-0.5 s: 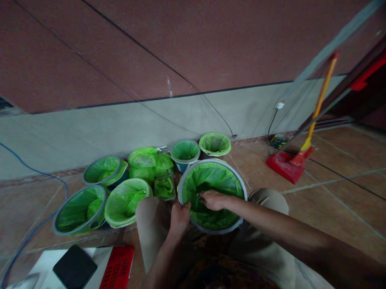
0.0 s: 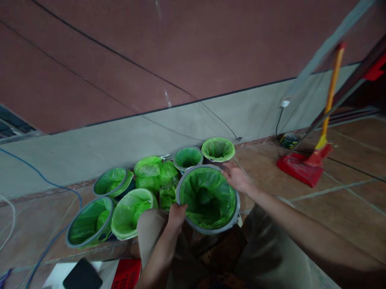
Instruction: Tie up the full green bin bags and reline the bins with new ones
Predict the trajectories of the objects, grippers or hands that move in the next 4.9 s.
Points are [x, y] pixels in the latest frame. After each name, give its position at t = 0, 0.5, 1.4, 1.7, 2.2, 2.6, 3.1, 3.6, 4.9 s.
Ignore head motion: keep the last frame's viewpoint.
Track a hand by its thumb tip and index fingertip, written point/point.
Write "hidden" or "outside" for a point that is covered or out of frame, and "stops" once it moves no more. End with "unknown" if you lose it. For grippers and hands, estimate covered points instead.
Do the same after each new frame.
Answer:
grey-rimmed bin with green liner: [208, 199] [210, 197] [203, 187] [203, 192] [210, 189] [206, 193] [206, 193] [206, 187] [207, 187]
right hand: [222, 171]/[221, 166] [211, 165]/[209, 164] [204, 166]/[202, 166] [200, 171]/[204, 176] [205, 168]/[208, 171] [201, 170]/[205, 177] [200, 172]/[204, 175] [205, 163]/[209, 168] [205, 161]/[207, 168]

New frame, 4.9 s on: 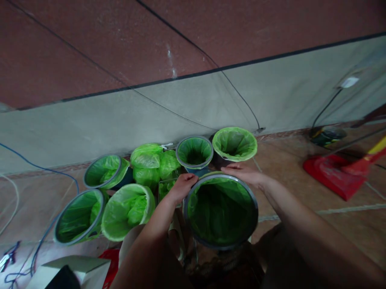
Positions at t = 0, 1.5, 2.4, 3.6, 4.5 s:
grey-rimmed bin with green liner: [221, 211] [220, 215] [218, 222] [216, 215] [217, 206]
left hand: [200, 179]/[198, 185] [199, 179]/[198, 179] [202, 187]/[201, 191] [200, 179]/[198, 187] [195, 181]/[198, 170]
right hand: [220, 170]/[222, 178] [221, 181]/[225, 178] [213, 180]/[220, 187] [214, 179]/[215, 180] [216, 176]/[218, 175]

